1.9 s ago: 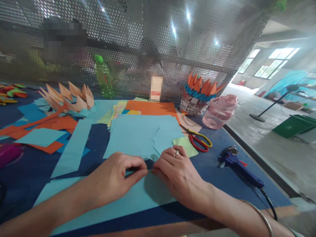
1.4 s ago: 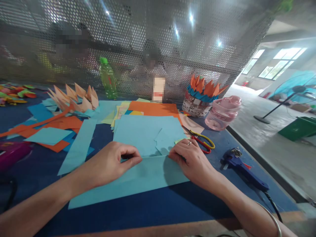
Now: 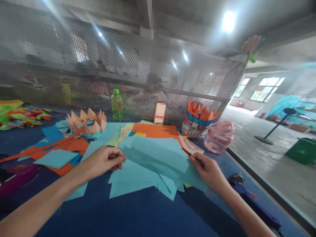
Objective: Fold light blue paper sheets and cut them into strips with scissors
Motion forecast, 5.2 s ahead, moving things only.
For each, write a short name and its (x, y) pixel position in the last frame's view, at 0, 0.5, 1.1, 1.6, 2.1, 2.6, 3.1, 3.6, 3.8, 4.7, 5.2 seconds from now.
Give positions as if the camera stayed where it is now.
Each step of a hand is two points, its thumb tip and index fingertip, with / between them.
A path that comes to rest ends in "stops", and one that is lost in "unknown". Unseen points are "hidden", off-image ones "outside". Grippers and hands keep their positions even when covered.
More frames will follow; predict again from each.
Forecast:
folded light blue paper: (160, 160) (155, 155) (154, 158) (154, 150) (163, 151) (146, 163) (132, 148) (133, 149) (132, 147) (124, 146) (122, 146)
left hand: (129, 160)/(123, 165) (133, 152)/(138, 157) (123, 143)/(119, 146) (121, 151)/(120, 148) (142, 199)/(166, 197) (151, 170)/(157, 158) (142, 157)/(145, 144) (142, 157)/(144, 142) (142, 156)/(143, 142) (139, 152)/(142, 142) (138, 153)/(142, 146)
right hand: (191, 157)/(191, 163) (185, 166)/(182, 168) (183, 169)/(182, 171) (188, 155)/(192, 153) (170, 170)/(169, 176) (162, 189)/(162, 193) (159, 190)/(165, 199) (168, 172)/(171, 183) (174, 164)/(176, 180) (178, 162)/(174, 179) (179, 163)/(177, 170)

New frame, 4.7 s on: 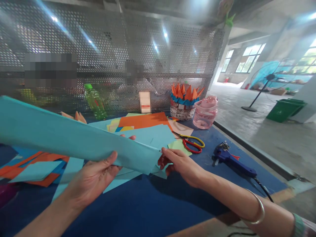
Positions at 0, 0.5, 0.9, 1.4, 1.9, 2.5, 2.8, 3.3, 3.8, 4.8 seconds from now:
folded light blue paper: (99, 145) (95, 145) (96, 148) (97, 153) (129, 148) (113, 168) (117, 164) (118, 165) (118, 165) (120, 164)
left hand: (118, 146)/(123, 136) (118, 148)/(122, 140) (118, 155)/(118, 144) (134, 163)/(138, 168) (119, 184)/(143, 160) (139, 169)/(144, 161) (142, 170)/(147, 165) (143, 171)/(148, 169) (144, 170)/(147, 170) (144, 173)/(149, 171)
right hand: (161, 147)/(161, 163) (162, 147)/(163, 155) (157, 160)/(157, 160) (167, 152)/(165, 154) (180, 139)/(178, 141) (166, 162)/(162, 165) (166, 164)/(167, 169) (155, 171)/(153, 166) (153, 168)/(156, 172) (165, 166)/(168, 172)

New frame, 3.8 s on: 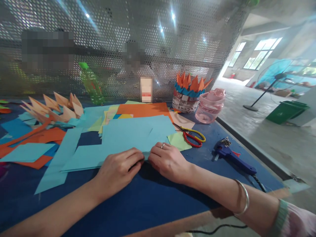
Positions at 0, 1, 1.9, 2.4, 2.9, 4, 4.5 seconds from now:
folded light blue paper: (114, 153) (116, 152) (116, 152) (136, 140) (139, 133) (122, 141) (122, 148)
left hand: (140, 160)/(144, 160) (140, 163)/(146, 161) (142, 164)/(146, 162) (124, 145)/(126, 146) (94, 126)/(96, 129) (112, 138)/(116, 132) (109, 138)/(113, 133)
right hand: (150, 158)/(153, 162) (163, 157)/(166, 163) (158, 160)/(159, 165) (172, 142)/(170, 146) (181, 129)/(177, 132) (163, 152)/(162, 152) (158, 169)/(146, 164)

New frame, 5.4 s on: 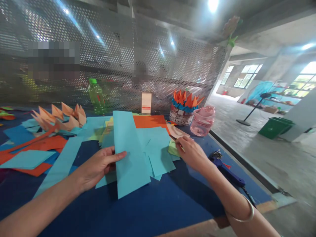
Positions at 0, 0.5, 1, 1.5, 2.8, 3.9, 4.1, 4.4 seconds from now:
folded light blue paper: (129, 150) (124, 145) (111, 135) (132, 151) (110, 138) (123, 146) (123, 144) (122, 143)
red and yellow scissors: (176, 140) (181, 139) (159, 171) (160, 168) (152, 183) (151, 179) stops
left hand: (130, 153)/(131, 152) (123, 148)/(124, 148) (113, 140)/(116, 138) (135, 160)/(138, 149) (120, 143)/(121, 139) (133, 158)/(134, 151) (135, 160)/(135, 154) (134, 161)/(134, 155)
right hand: (178, 146)/(176, 147) (183, 147)/(183, 137) (153, 165)/(152, 166) (144, 175)/(153, 161) (161, 162)/(141, 186) (157, 159)/(138, 181) (160, 157)/(137, 179) (164, 158)/(138, 181)

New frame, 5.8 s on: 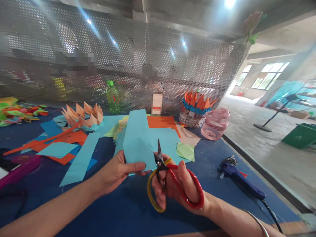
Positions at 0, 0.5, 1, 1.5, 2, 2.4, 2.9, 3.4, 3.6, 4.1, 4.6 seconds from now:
folded light blue paper: (138, 138) (141, 138) (134, 147) (111, 125) (119, 131) (120, 134) (120, 134) (123, 136) (124, 138) (125, 141) (130, 147)
red and yellow scissors: (167, 175) (167, 174) (167, 180) (162, 188) (164, 185) (165, 184) (165, 184) (166, 183) (167, 182) (167, 181) (169, 179)
left hand: (148, 165)/(149, 163) (149, 167)/(152, 161) (129, 142)/(136, 143) (124, 142)/(125, 136) (130, 145)/(131, 141) (131, 144)/(131, 138) (132, 147)/(131, 140) (134, 149)/(133, 143) (137, 152)/(136, 145) (138, 155)/(139, 148) (142, 160)/(145, 153)
right hand: (181, 158)/(161, 175) (179, 158)/(153, 161) (172, 189)/(150, 158) (163, 209)/(144, 166) (173, 195)/(144, 165) (170, 196)/(146, 159) (171, 192)/(145, 159) (170, 196)/(147, 161) (168, 195)/(149, 161) (175, 191)/(149, 160) (178, 187)/(151, 156)

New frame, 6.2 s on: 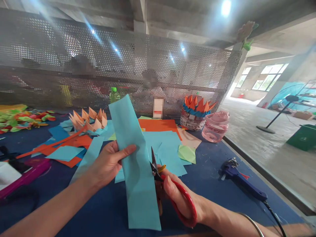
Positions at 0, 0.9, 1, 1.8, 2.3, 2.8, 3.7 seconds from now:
folded light blue paper: (135, 158) (136, 159) (136, 159) (137, 160) (135, 158) (139, 166) (141, 174)
left hand: (138, 147)/(140, 143) (139, 149)/(139, 146) (138, 149)/(139, 145) (141, 150)/(140, 147) (137, 149)/(138, 146) (141, 155)/(143, 151) (144, 155)/(144, 154)

